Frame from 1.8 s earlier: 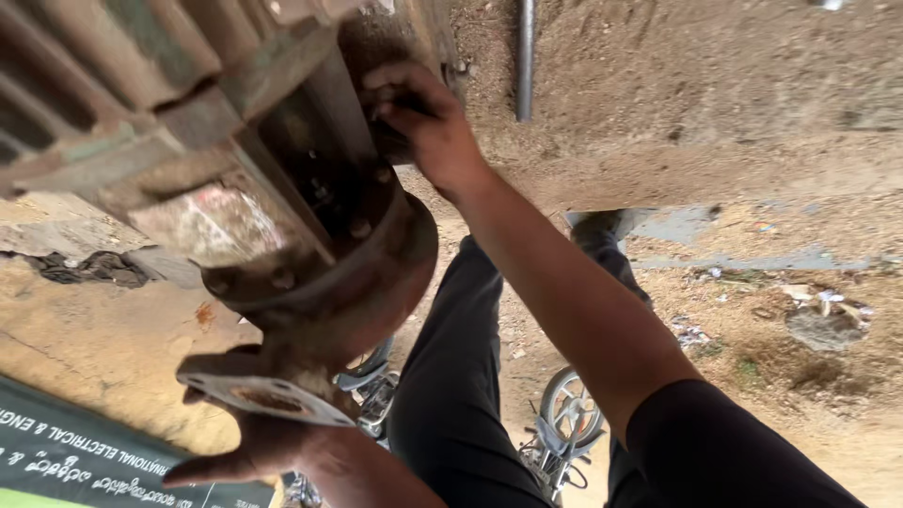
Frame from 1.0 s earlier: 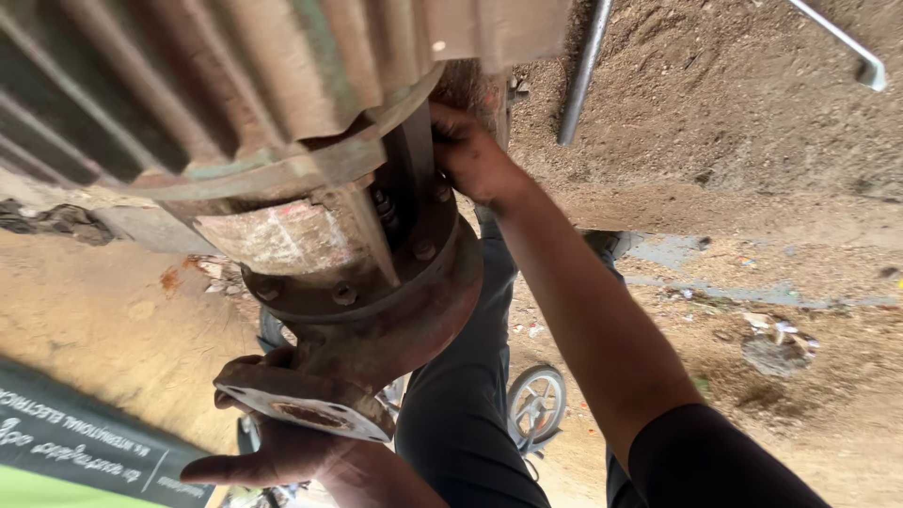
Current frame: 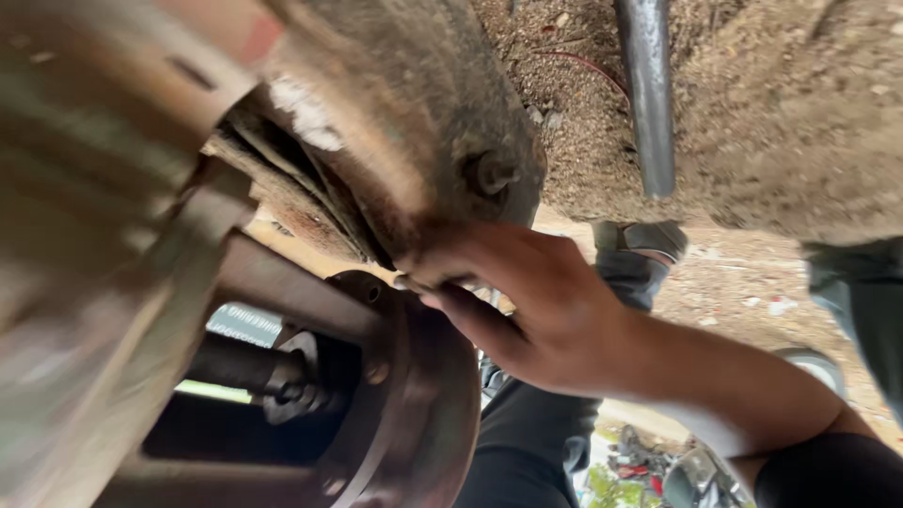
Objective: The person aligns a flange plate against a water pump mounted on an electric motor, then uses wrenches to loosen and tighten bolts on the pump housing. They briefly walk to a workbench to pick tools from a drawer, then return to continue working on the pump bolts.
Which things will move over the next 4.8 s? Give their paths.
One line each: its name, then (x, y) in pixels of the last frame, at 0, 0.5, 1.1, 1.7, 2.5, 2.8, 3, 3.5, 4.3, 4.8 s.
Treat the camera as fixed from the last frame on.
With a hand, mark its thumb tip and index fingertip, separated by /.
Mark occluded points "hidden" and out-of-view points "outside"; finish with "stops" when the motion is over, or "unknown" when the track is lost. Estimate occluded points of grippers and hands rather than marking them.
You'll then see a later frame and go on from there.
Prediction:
left hand: (254, 494)/(282, 453) (320, 489)/(330, 442) (321, 457)/(328, 436) (315, 476)/(315, 457) (310, 496)/(316, 472) (303, 500)/(312, 474) (305, 499)/(313, 475) (301, 504)/(311, 478) outside/(311, 482) outside/(311, 481)
right hand: (438, 294)/(427, 272) (445, 230)/(405, 201) (492, 163)/(458, 119) (509, 112)/(519, 101) (533, 120)/(542, 105) (522, 134)/(524, 114) (530, 130)/(529, 119) (503, 155)/(506, 107) (541, 144)/(544, 119) (545, 116)/(570, 71)

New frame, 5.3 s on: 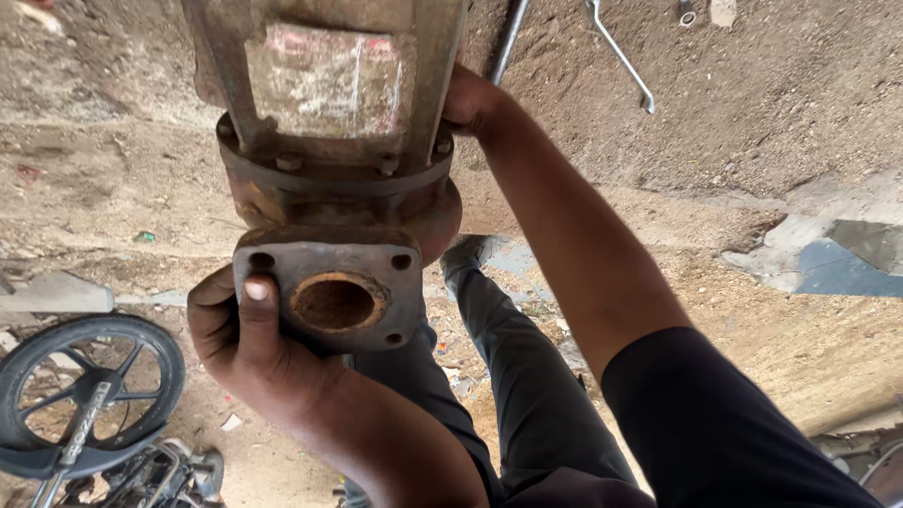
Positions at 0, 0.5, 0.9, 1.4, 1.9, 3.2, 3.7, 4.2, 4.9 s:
left hand: (253, 284)/(244, 277) (252, 286)/(247, 278) (251, 283)/(244, 279) (250, 283)/(244, 277) (254, 285)/(243, 277) (254, 268)/(250, 265) (264, 261)/(260, 257) (264, 226)/(263, 226) (259, 231)/(258, 231)
right hand: (407, 84)/(397, 87) (411, 90)/(401, 83) (409, 94)/(403, 102) (414, 84)/(411, 71) (405, 99)/(398, 98) (390, 71)/(377, 81) (388, 59)/(371, 59) (382, 73)/(371, 62) (384, 62)/(370, 42)

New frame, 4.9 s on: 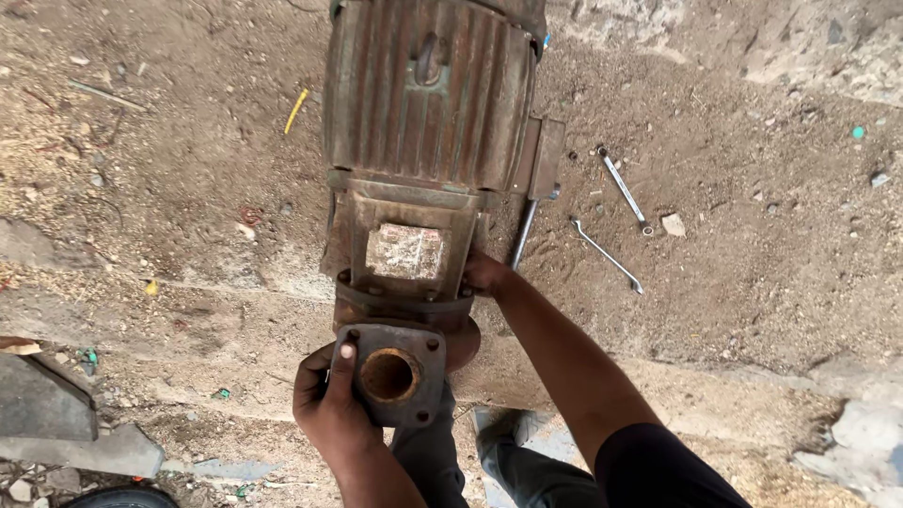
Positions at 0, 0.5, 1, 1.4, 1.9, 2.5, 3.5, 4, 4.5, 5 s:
left hand: (343, 348)/(341, 350) (346, 354)/(341, 353) (349, 355)/(344, 354) (350, 355)/(343, 354) (350, 352)/(344, 351) (350, 355)/(344, 354) (343, 362)/(338, 361) (324, 391)/(327, 388) (321, 397)/(317, 394) (349, 332)/(346, 335)
right hand: (436, 262)/(428, 252) (438, 267)/(430, 266) (438, 267)/(432, 267) (439, 262)/(433, 267) (439, 260)/(431, 258) (436, 268)/(435, 272) (459, 266)/(452, 243) (586, 152)/(585, 146) unknown

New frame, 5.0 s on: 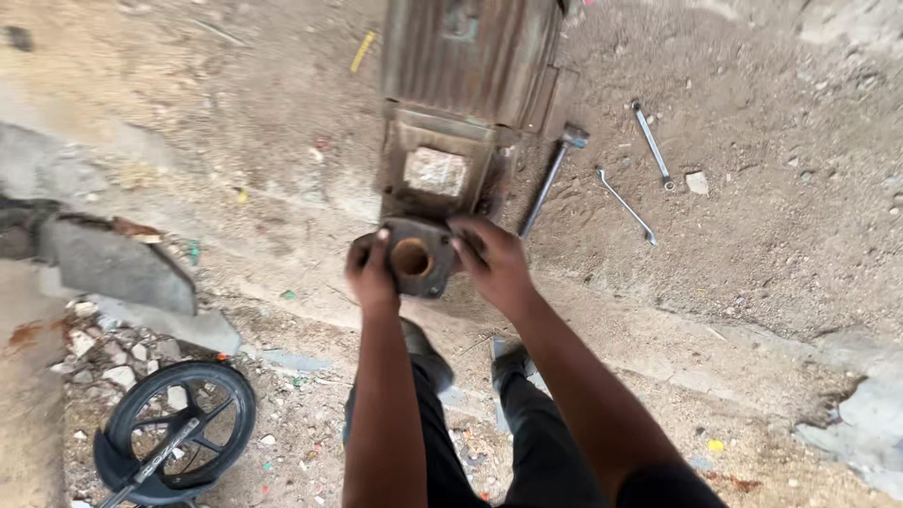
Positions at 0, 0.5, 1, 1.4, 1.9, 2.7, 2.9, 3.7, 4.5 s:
left hand: (382, 238)/(379, 241) (428, 245)/(426, 238) (439, 266)/(439, 257) (393, 223)/(408, 218) (384, 217)/(396, 217) (460, 193)/(465, 177) (471, 194)/(481, 182) (479, 215)/(489, 213) (464, 196)/(479, 197)
right hand: (461, 241)/(461, 225) (404, 107)/(414, 100) (438, 126)/(445, 119) (431, 159)/(426, 157) (386, 229)/(380, 208) (500, 340)/(501, 327) (520, 341)/(516, 331) (513, 343)/(510, 332) (463, 319)/(481, 304)

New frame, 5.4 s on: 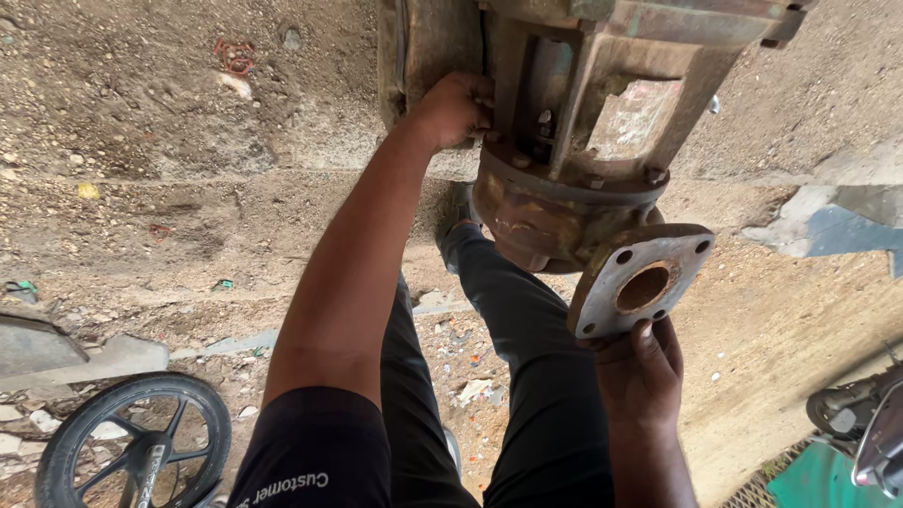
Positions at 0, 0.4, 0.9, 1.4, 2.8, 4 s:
left hand: (494, 121)/(512, 103) (502, 117)/(519, 100) (498, 118)/(516, 105) (501, 117)/(519, 78) (504, 111)/(522, 102) (499, 119)/(516, 114)
right hand: (649, 326)/(635, 275) (651, 320)/(632, 277) (657, 322)/(634, 274) (664, 321)/(636, 277) stops

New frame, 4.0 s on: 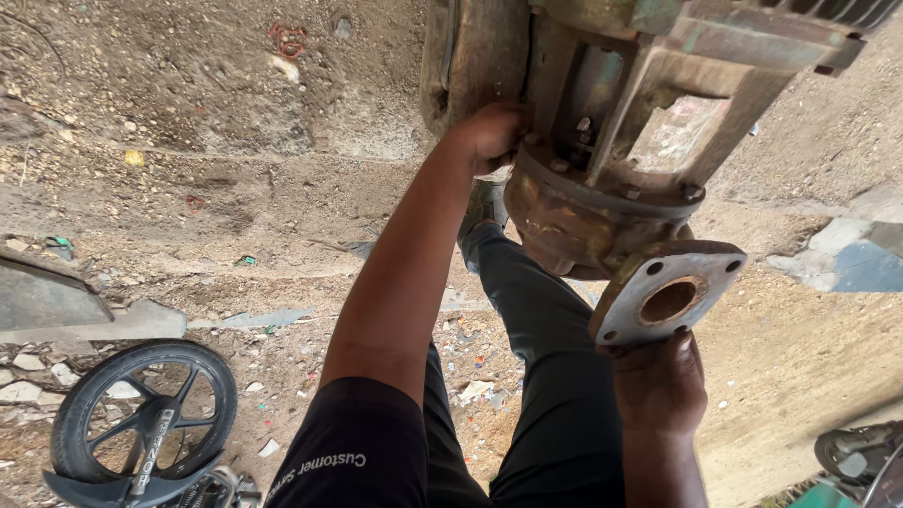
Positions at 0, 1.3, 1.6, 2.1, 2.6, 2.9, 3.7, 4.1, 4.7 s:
left hand: (536, 123)/(553, 119) (535, 109)/(553, 108) (543, 107)/(561, 108) (534, 111)/(550, 107) (532, 121)/(550, 118) (524, 126)/(534, 106) (515, 130)/(532, 99) (505, 137)/(527, 110) (494, 230)/(484, 211)
right hand: (692, 338)/(659, 288) (643, 322)/(650, 286) (644, 313)/(651, 282) (643, 319)/(649, 284) (644, 323)/(649, 285) (636, 325)/(641, 290) (623, 341)/(624, 302) (627, 341)/(625, 301) (589, 291)/(598, 272)

